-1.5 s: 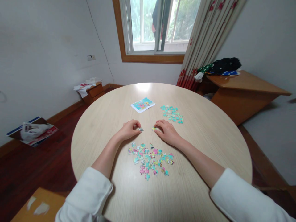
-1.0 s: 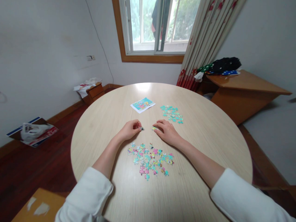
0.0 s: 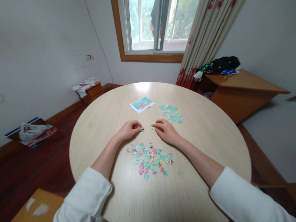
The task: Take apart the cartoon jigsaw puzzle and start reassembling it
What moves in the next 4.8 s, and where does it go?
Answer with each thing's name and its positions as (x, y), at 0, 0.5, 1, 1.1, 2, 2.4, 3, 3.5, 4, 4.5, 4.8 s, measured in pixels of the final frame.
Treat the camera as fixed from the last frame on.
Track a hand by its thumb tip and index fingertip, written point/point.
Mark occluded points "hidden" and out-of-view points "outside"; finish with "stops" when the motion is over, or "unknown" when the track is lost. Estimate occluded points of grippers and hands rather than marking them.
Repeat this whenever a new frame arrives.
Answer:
right hand: (155, 129)/(151, 126) (155, 129)/(154, 128) (154, 129)/(154, 129) (154, 129)/(153, 127) (155, 127)/(153, 128) (156, 126)/(153, 127) (157, 129)/(153, 129) (157, 127)/(153, 127) (158, 130)/(153, 132) (156, 134)/(155, 134) (155, 134)/(157, 135)

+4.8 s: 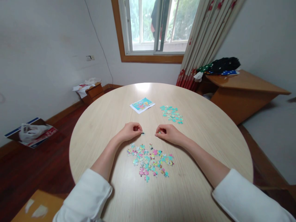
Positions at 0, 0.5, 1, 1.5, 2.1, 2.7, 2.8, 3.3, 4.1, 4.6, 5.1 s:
yellow and pink puzzle piece: hidden (152, 155) (151, 155) (152, 154) (152, 155) (151, 156) (151, 156) (159, 125) (155, 128) (153, 131) (152, 131)
left hand: (141, 133)/(141, 133) (141, 132)/(141, 133) (141, 132)/(142, 133) (141, 132)/(141, 133) (141, 132)/(141, 133) (141, 132)/(141, 133) (141, 132)/(141, 133) (142, 132)/(141, 133) (149, 130)/(149, 130) (150, 132)/(150, 133) (150, 132)/(150, 133)
right hand: (156, 135)/(157, 136) (154, 134)/(156, 136) (151, 160)/(149, 154) (151, 160)/(150, 156) (152, 160)/(151, 157) (152, 160)/(150, 157) (150, 158)/(150, 155) (158, 123)/(158, 124) (155, 129)/(153, 126) (153, 132)/(152, 129) (153, 132)/(151, 129)

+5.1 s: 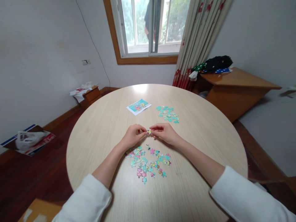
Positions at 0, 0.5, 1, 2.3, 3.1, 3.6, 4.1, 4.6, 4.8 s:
yellow and pink puzzle piece: (149, 131) (149, 131) (148, 133) (148, 136) stops
right hand: (150, 133)/(148, 130) (151, 132)/(148, 129) (155, 129)/(151, 129) (156, 135)/(156, 135) (156, 135)/(156, 134) (156, 135)/(156, 134) (156, 135)/(155, 133) (156, 139)/(156, 138) (161, 158)/(159, 154)

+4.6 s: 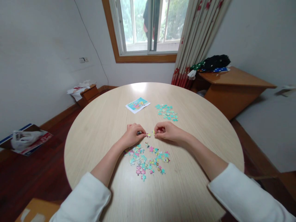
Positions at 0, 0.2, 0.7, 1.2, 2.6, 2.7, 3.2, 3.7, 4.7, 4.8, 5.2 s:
multicolored patterned puzzle piece: (166, 160) (166, 160) (166, 160) (165, 160) (160, 158) (158, 154) (153, 129) (151, 130) stops
left hand: (146, 135)/(146, 137) (145, 134)/(146, 137) (146, 134)/(146, 136) (148, 135)/(147, 134) (149, 138)/(148, 139) (149, 138)/(148, 139) (149, 134)/(150, 127) (151, 134)/(151, 129) (149, 132)/(149, 131) stops
right hand: (155, 137)/(156, 136) (160, 155)/(158, 152) (170, 164)/(163, 162) (168, 163)/(164, 161) (163, 160)/(160, 159) (160, 157)/(158, 155) (152, 131)/(153, 133) (151, 129)/(154, 135) (156, 130)/(154, 131) (156, 134)/(154, 131) (156, 134)/(154, 132)

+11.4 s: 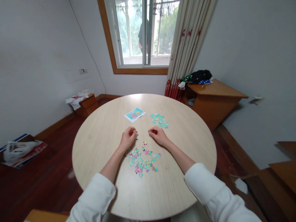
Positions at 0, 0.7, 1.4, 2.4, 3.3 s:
left hand: (136, 132)/(136, 131) (137, 132)/(137, 131) (140, 128)/(137, 128) (141, 128)/(139, 127) (142, 128)/(140, 127)

